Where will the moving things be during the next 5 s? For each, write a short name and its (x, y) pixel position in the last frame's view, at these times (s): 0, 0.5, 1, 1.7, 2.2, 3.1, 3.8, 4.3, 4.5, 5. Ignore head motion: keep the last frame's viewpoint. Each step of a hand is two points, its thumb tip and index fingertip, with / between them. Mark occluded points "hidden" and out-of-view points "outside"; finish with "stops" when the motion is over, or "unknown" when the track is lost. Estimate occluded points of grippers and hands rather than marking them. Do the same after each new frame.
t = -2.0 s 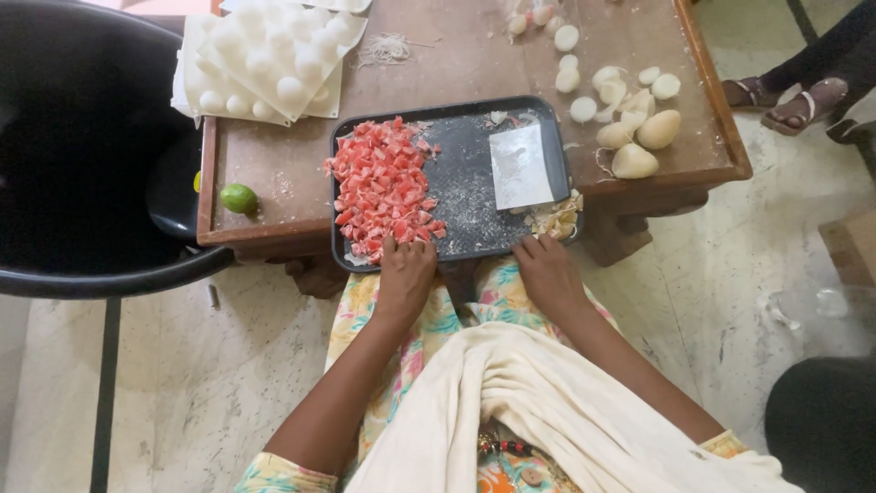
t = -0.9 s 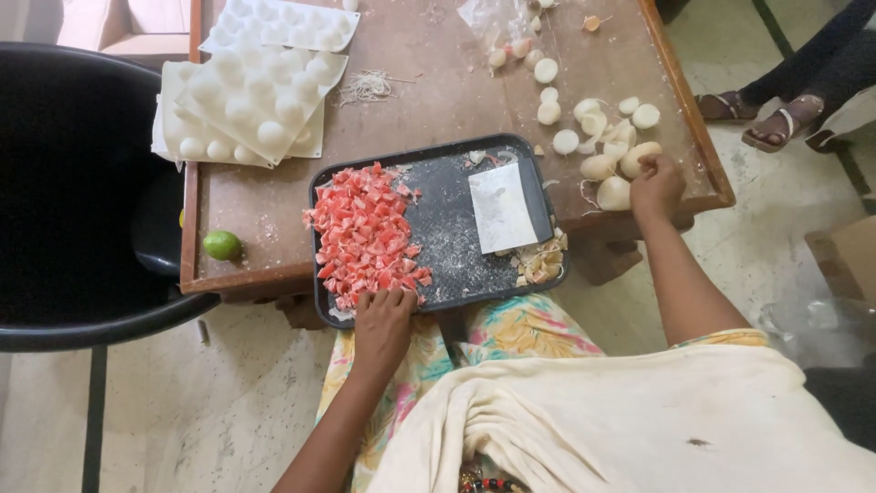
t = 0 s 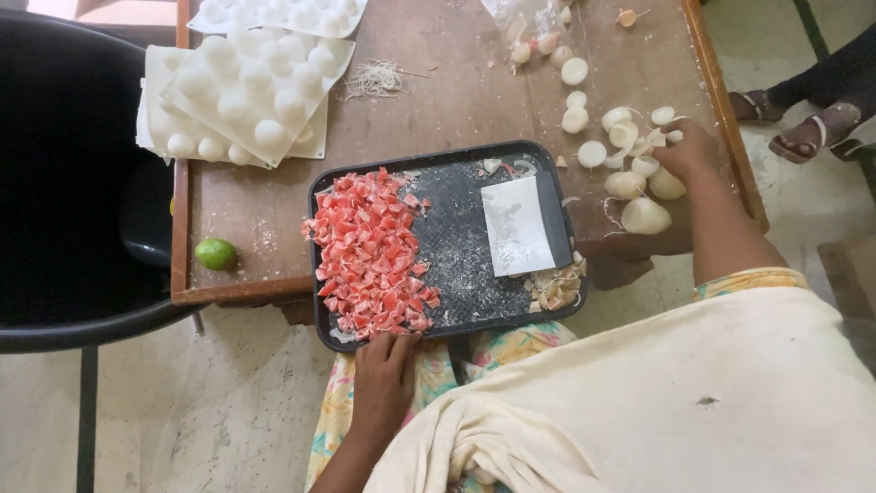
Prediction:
metal bench scraper with black handle: (524, 225) (524, 225) (524, 225) (524, 225) (488, 219) (465, 242) (447, 238) (445, 233) (442, 232) (441, 222)
small cream wax piece: (662, 138) (654, 132) (428, 310) (416, 322) (420, 322) (418, 318) (417, 311) (413, 302) (412, 298) (409, 292)
left hand: (412, 355)/(415, 335) (409, 348)/(407, 335) (422, 309)/(407, 287) (436, 302)/(421, 286) (431, 301)/(418, 290) (425, 298)/(416, 287) (425, 292)/(417, 283) stops
right hand: (650, 151)/(661, 134) (644, 137)/(663, 123) (437, 294)/(442, 272) (533, 235)/(558, 231) (498, 232)/(523, 207) (467, 253)/(481, 229) (453, 263)/(471, 231) (451, 256)/(467, 229) (450, 254)/(465, 225) (447, 243)/(462, 212)

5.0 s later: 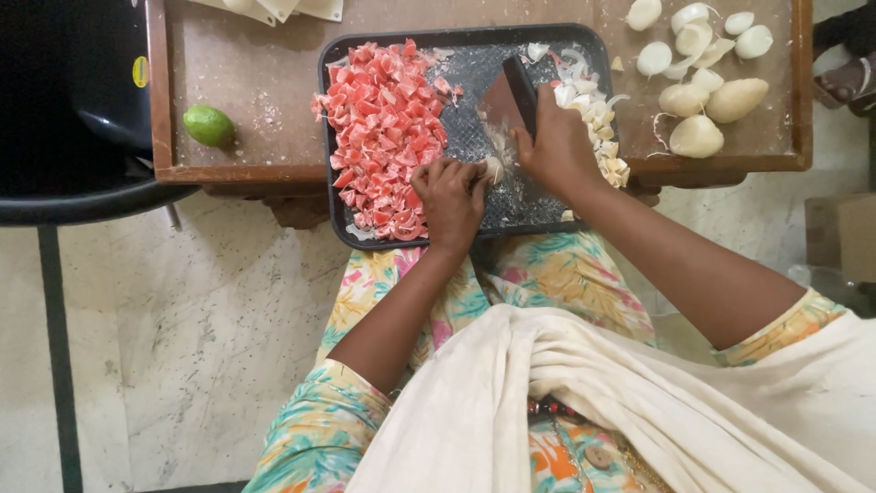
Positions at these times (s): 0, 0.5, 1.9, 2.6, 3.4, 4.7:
metal bench scraper with black handle: (511, 110) (509, 108) (511, 128) (506, 118) (595, 119) (518, 124)
left hand: (487, 179)/(481, 171) (488, 178)/(482, 170) (483, 181)/(481, 173) (485, 178)/(479, 173) (509, 186)/(484, 166) (500, 181)/(488, 172)
right hand: (519, 130)/(542, 96) (514, 117)/(540, 85) (520, 132)/(542, 88) (508, 138)/(530, 107) (599, 117)/(633, 89) (527, 139)/(551, 109)

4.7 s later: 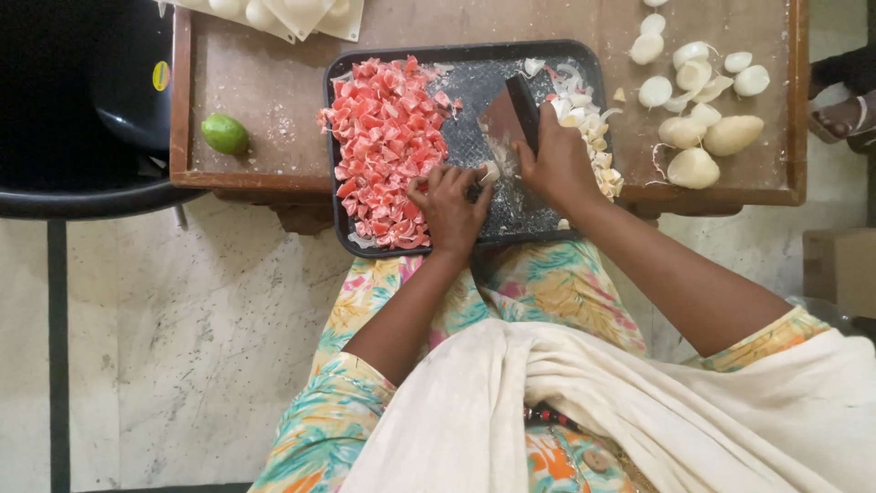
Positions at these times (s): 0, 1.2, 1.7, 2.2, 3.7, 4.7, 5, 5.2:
metal bench scraper with black handle: (512, 129) (505, 126) (501, 117) (492, 94) (531, 140) (520, 142) stops
right hand: (519, 143)/(542, 116) (511, 140)/(532, 116) (508, 133)/(527, 109) (500, 118)/(515, 85) (535, 151)/(559, 129) (527, 155)/(550, 133) (524, 156)/(548, 132) (527, 147)/(551, 124)

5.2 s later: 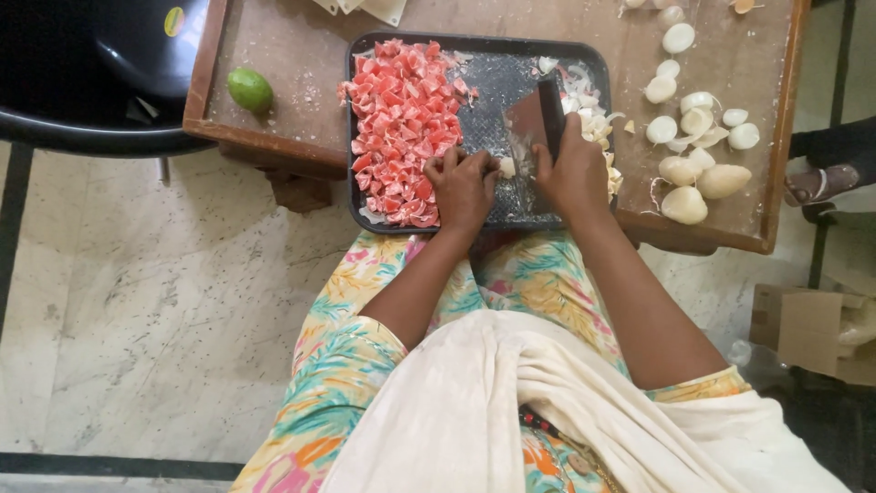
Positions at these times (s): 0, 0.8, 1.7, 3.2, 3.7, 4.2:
metal bench scraper with black handle: (534, 134) (538, 133) (537, 156) (535, 141) stops
left hand: (497, 172)/(493, 168) (499, 175)/(493, 172) (579, 45)/(581, 12) (561, 48)/(566, 48) (568, 37)/(575, 36) (570, 46)/(576, 44)
right hand: (540, 145)/(567, 126) (541, 141)/(568, 124) (543, 130)/(558, 113) (539, 113)/(551, 96) (526, 121)/(537, 103) (536, 111)/(549, 95)

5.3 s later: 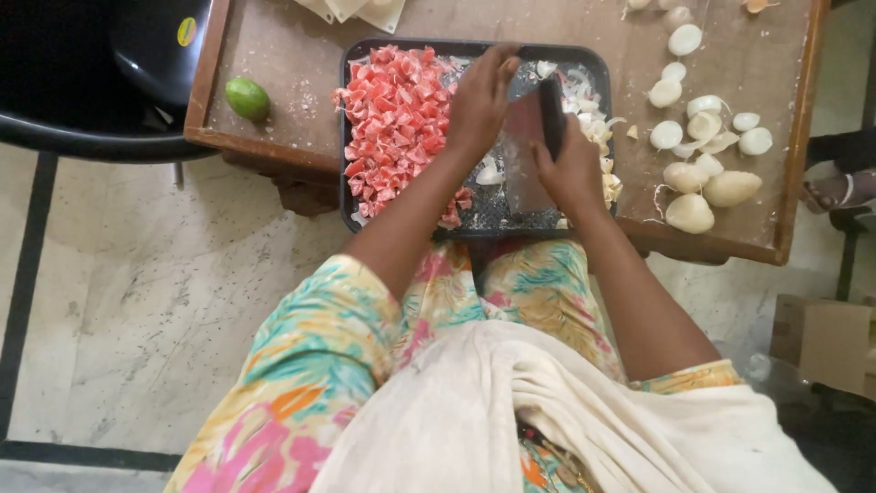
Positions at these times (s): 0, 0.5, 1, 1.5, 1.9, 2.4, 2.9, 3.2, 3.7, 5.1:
metal bench scraper with black handle: (531, 141) (578, 178) (547, 189) (474, 160) (474, 151) (483, 155) (480, 157) (471, 153) (477, 148) (521, 152)
small cream wax piece: (490, 171) (487, 185) (480, 196) (466, 201) (466, 198) (469, 198) (469, 199) (470, 198) (469, 197) hidden
left hand: (513, 63)/(516, 50) (475, 204)/(477, 182) (472, 192)/(466, 187) (458, 204)/(454, 188) (464, 207)/(455, 190) (466, 208)/(457, 190) (468, 207)/(458, 194) (468, 206)/(456, 195) (467, 203)/(456, 200) (465, 198)/(453, 168)
right hand: (534, 149)/(553, 129) (584, 173)/(620, 160) (549, 180)/(580, 157) (485, 169)/(506, 146) (485, 163)/(506, 140) (495, 164)/(518, 145) (491, 166)/(514, 144) (485, 165)/(506, 140) (488, 153)/(510, 135) (529, 157)/(549, 141)

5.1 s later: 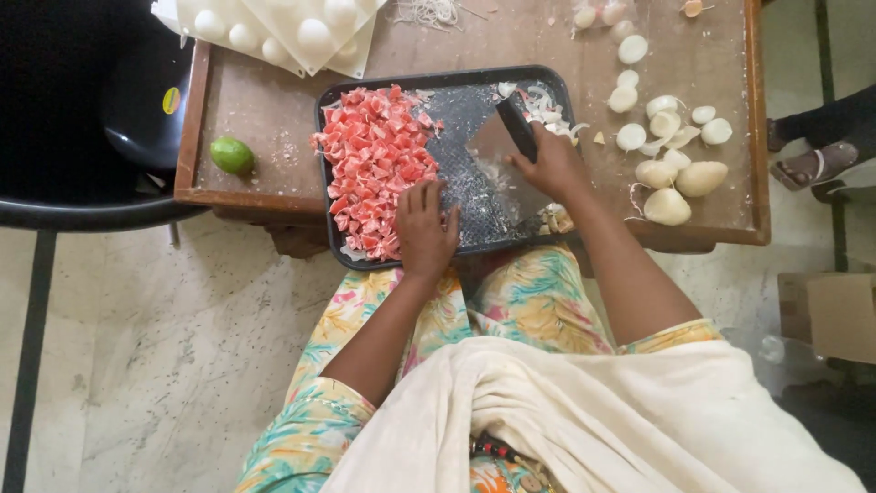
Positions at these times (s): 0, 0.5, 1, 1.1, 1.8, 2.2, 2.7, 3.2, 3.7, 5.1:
metal bench scraper with black handle: (502, 153) (518, 82) (592, 168) (587, 183) (554, 137) (555, 162) stops
round white wax piece: (716, 131) (716, 131) (716, 131) (716, 131) (716, 131) (716, 131) (716, 131) (716, 131) (716, 131) (729, 102)
left hand: (454, 206)/(437, 178) (463, 211)/(457, 197) (458, 208)/(458, 200) (460, 211)/(459, 201) (467, 228)/(444, 188) (466, 223)/(451, 189) (459, 214)/(448, 181) (443, 185)/(454, 166) (421, 180)/(402, 144) (417, 186)/(405, 145)
right hand: (513, 157)/(530, 139) (522, 94)/(538, 72) (595, 164)/(622, 155) (593, 175)/(618, 167) (562, 130)/(580, 122) (572, 149)/(578, 147) (603, 165)/(607, 156) (695, 205)/(689, 219) (709, 186)/(706, 189) (720, 110)/(740, 99)

